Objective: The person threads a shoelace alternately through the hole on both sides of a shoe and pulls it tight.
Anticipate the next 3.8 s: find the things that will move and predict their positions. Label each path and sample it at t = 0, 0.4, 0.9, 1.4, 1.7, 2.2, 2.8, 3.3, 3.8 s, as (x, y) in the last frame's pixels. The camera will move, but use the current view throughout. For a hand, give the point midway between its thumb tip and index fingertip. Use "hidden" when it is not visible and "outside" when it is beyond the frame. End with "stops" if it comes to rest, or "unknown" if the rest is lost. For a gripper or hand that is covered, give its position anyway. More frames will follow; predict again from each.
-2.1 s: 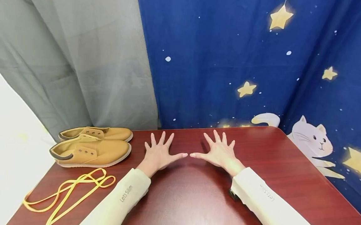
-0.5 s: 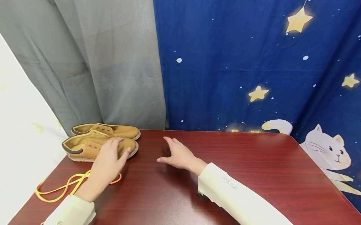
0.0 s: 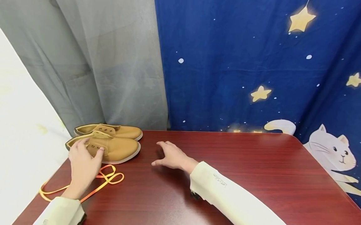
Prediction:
tan leather shoe: (107, 150) (107, 150) (104, 149) (103, 149) (105, 150) (126, 143) (173, 153) (193, 166) (198, 172)
left hand: (90, 144) (65, 144) (61, 142) (67, 137) (64, 136) (88, 126) (147, 150) (166, 165) (171, 172)
right hand: (151, 154) (143, 154) (131, 152) (129, 148) (129, 149) (147, 145) (191, 155) (210, 167) (216, 174)

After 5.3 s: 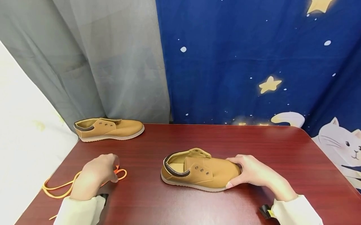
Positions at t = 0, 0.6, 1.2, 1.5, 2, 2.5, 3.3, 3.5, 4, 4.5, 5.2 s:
yellow-orange shoelace: (120, 174) (123, 175) (117, 171) (123, 173) (142, 168) (164, 173) (184, 196) (188, 199) (192, 205) (192, 217) (194, 216)
left hand: (112, 175) (113, 174) (120, 162) (131, 157) (144, 150) (169, 163) (182, 194) (182, 196) (182, 194) (192, 161) (198, 166)
right hand: (222, 174) (220, 173) (218, 171) (219, 170) (210, 165) (171, 191) (177, 192) (182, 192) (196, 185) stops

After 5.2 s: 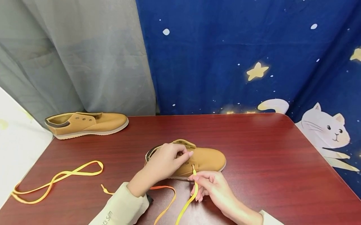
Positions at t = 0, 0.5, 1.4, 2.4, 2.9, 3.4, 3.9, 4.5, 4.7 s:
yellow-orange shoelace: (183, 211) (184, 210) (184, 204) (191, 207) (196, 185) (184, 162) (183, 161) (194, 170) (194, 170)
left hand: (186, 159) (181, 164) (187, 163) (190, 147) (165, 125) (106, 101) (152, 119) (188, 152) (187, 154)
right hand: (187, 180) (186, 177) (196, 167) (194, 172) (194, 173) (194, 173) (194, 172) (194, 147) (190, 146)

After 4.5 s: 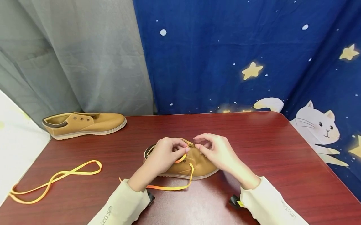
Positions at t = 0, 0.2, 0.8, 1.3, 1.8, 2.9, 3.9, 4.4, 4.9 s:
yellow-orange shoelace: (191, 167) (191, 167) (191, 167) (191, 166) (191, 167) (191, 166) (191, 167) (190, 166) (188, 149)
left hand: (186, 150) (185, 151) (182, 154) (182, 154) (184, 152) (178, 143) stops
right hand: (191, 145) (187, 144) (186, 143) (185, 146) (185, 144) (187, 129) (189, 127) (191, 109) (194, 94)

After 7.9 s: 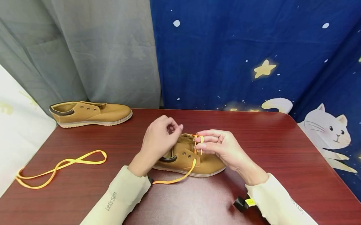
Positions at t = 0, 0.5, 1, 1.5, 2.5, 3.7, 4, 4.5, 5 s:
left hand: (178, 131) (178, 149) (178, 152) (176, 153) (176, 155) (176, 154) (176, 154) (181, 155) (183, 148)
right hand: (194, 140) (189, 149) (187, 151) (186, 159) (187, 161) (188, 157) (186, 162) (185, 164) (191, 152)

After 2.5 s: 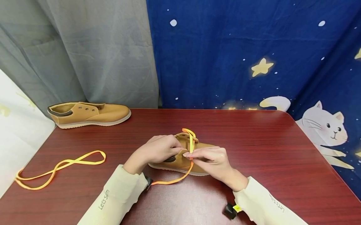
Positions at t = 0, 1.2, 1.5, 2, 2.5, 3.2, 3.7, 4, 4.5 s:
left hand: (175, 154) (174, 153) (175, 154) (179, 154) (182, 147) (178, 136) (168, 124) (159, 117) (145, 106)
right hand: (185, 160) (186, 156) (184, 161) (183, 163) (189, 151) (191, 154) (190, 157) stops

